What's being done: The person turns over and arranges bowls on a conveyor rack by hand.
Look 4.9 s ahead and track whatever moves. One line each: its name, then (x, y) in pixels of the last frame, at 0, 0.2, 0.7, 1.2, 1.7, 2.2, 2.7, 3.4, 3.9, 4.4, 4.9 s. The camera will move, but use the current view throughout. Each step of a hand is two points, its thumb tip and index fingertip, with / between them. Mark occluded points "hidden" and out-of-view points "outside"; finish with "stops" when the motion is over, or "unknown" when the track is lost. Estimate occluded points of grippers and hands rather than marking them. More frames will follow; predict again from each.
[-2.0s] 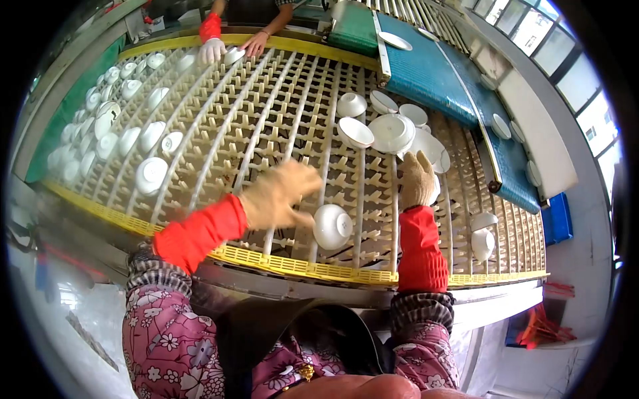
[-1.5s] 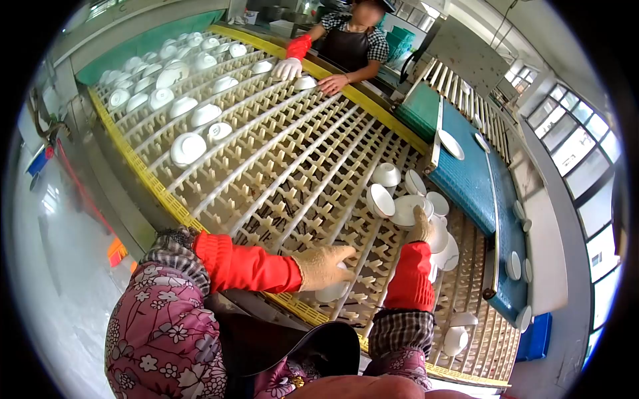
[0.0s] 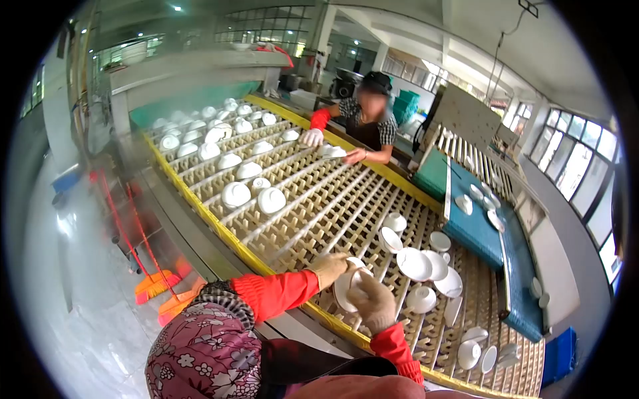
white plate: (349, 285) (354, 284) (369, 293) (326, 274) (322, 286) (331, 286) (332, 285) (345, 291) (353, 296) (371, 296) (386, 303)
white brown-rimmed bowl: (357, 285) (364, 283) (353, 285) (341, 287) (329, 289) (336, 285) (334, 282) (343, 288) (350, 298) (367, 299) (381, 308)
clear plastic wrap: hidden hidden hidden hidden hidden hidden hidden hidden hidden (376, 288) (392, 295)
left hand: (345, 265)/(349, 263) (350, 267)/(351, 263) (369, 283)/(373, 266) (331, 269)/(328, 242) (328, 283)/(328, 246) (331, 272)/(339, 251) (334, 262)/(337, 257) (342, 269)/(357, 257) (354, 265)/(361, 259) (373, 288)/(374, 265) (379, 302)/(390, 276)
right hand: (348, 294)/(362, 273) (367, 290)/(395, 262) (375, 290)/(380, 282) (330, 262)/(341, 259) (330, 270)/(331, 250) (345, 271)/(343, 264) (339, 282)/(362, 257) (357, 289)/(376, 266) (368, 293)/(376, 273) (384, 283)/(396, 268) (403, 299)/(401, 298)

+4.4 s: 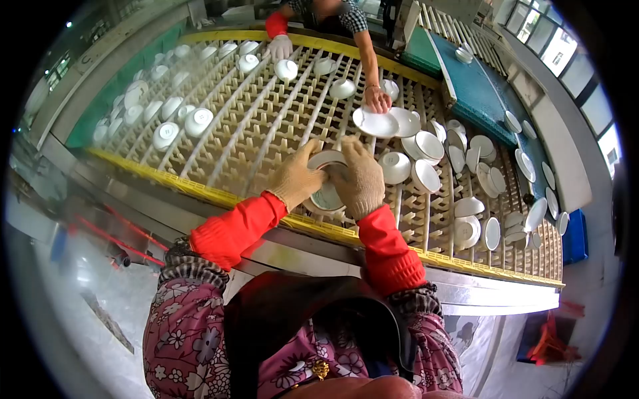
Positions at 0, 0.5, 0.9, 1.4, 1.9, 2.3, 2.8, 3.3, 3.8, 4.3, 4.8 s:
white plate: (326, 183) (353, 188) (353, 173) (347, 178) (390, 197) (391, 191) (328, 155) (237, 143) (237, 152) stops
white brown-rimmed bowl: (327, 187) (351, 192) (335, 171) (359, 155) (383, 148) (383, 148) (383, 148) (383, 148) (385, 144) (285, 146) (288, 158)
clear plastic wrap: (327, 172) (355, 174) (363, 183) (350, 206) hidden hidden hidden hidden hidden hidden hidden
white shallow bowl: (426, 176) (426, 176) (426, 176) (426, 176) (426, 176) (426, 176) (426, 176) (423, 174) (424, 176) (414, 168) (327, 143)
left hand: (325, 173)/(319, 145) (340, 187)/(345, 152) (330, 165)/(329, 143) (329, 146)/(342, 159) (376, 227)/(375, 192) (375, 205)/(378, 189) (321, 177)/(294, 173) (243, 157)/(220, 145) (395, 175)/(381, 159) (299, 127)/(285, 119) (310, 136)/(300, 120)
right hand: (335, 163)/(343, 140) (370, 177)/(369, 176) (365, 197)/(365, 196) (352, 213)/(345, 214) (513, 332)/(509, 323) (473, 337)/(471, 339) (494, 257)/(501, 248) (414, 191)/(429, 168) (409, 186)/(419, 192) (411, 171)/(412, 160) (407, 172)/(408, 160)

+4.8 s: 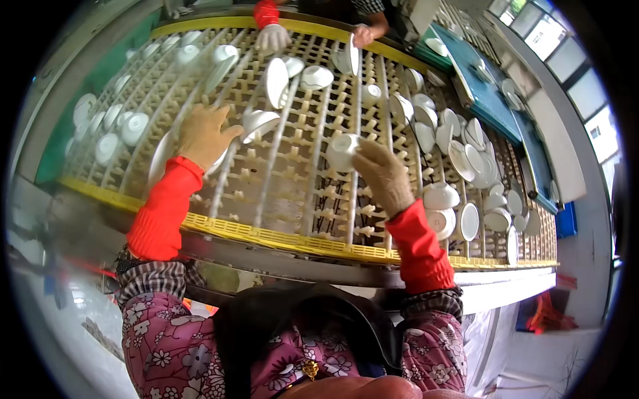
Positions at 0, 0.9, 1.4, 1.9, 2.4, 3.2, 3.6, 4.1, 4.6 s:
small white bowl: (344, 153) (348, 147) (354, 145) (352, 151) (352, 151) (371, 154) (365, 157) stops
white bowl: (440, 197) (440, 197) (440, 197) (443, 186) (310, 160) stops
stained white bowl: (440, 222) (440, 222) (440, 222) (440, 222) (440, 222) (440, 222) (445, 223) (439, 197) (451, 195)
dark chopstick: hidden hidden hidden (471, 251) (470, 248) (485, 202) (483, 202) (489, 206) (475, 214)
left hand: (237, 128)/(225, 111) (356, 196)/(365, 161) (392, 206)/(396, 163) (441, 175)/(445, 164) (312, 176)/(306, 146) (404, 180)/(391, 143) (451, 243)/(459, 206) (447, 207)/(445, 188) (462, 192)/(460, 170)
right hand: (354, 159)/(358, 143) (409, 133)/(418, 123) (487, 140)/(478, 137) (499, 201)/(480, 200) (471, 204)/(461, 205) (488, 205)/(473, 212) (486, 203)/(471, 214) (492, 212)/(476, 218) (477, 229)/(470, 226)

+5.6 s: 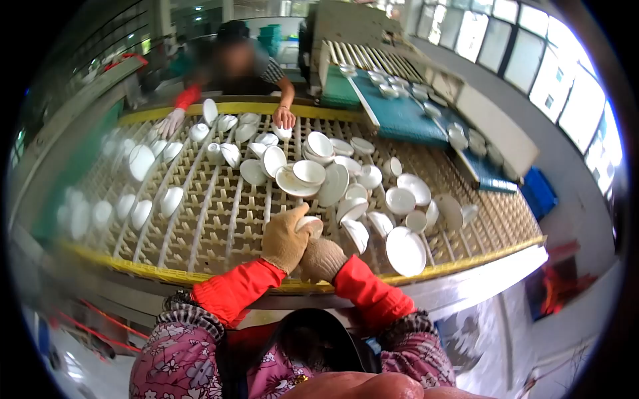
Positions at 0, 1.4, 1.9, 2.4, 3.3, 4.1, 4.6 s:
stained white bowl: (309, 228) (311, 226) (307, 231) (341, 221) (320, 238) (395, 226) (412, 228)
left hand: (311, 225)/(305, 207) (313, 223)/(315, 208) (310, 229)/(309, 216) (348, 218)/(347, 198) (331, 223)/(329, 215) (405, 229)/(417, 202) (426, 236)/(432, 213)
right hand: (309, 279)/(302, 264) (312, 264)/(301, 249) (310, 264)/(307, 257) (328, 270)/(321, 255) (339, 265)/(338, 256) (368, 238)/(365, 221) (370, 240)/(374, 222)

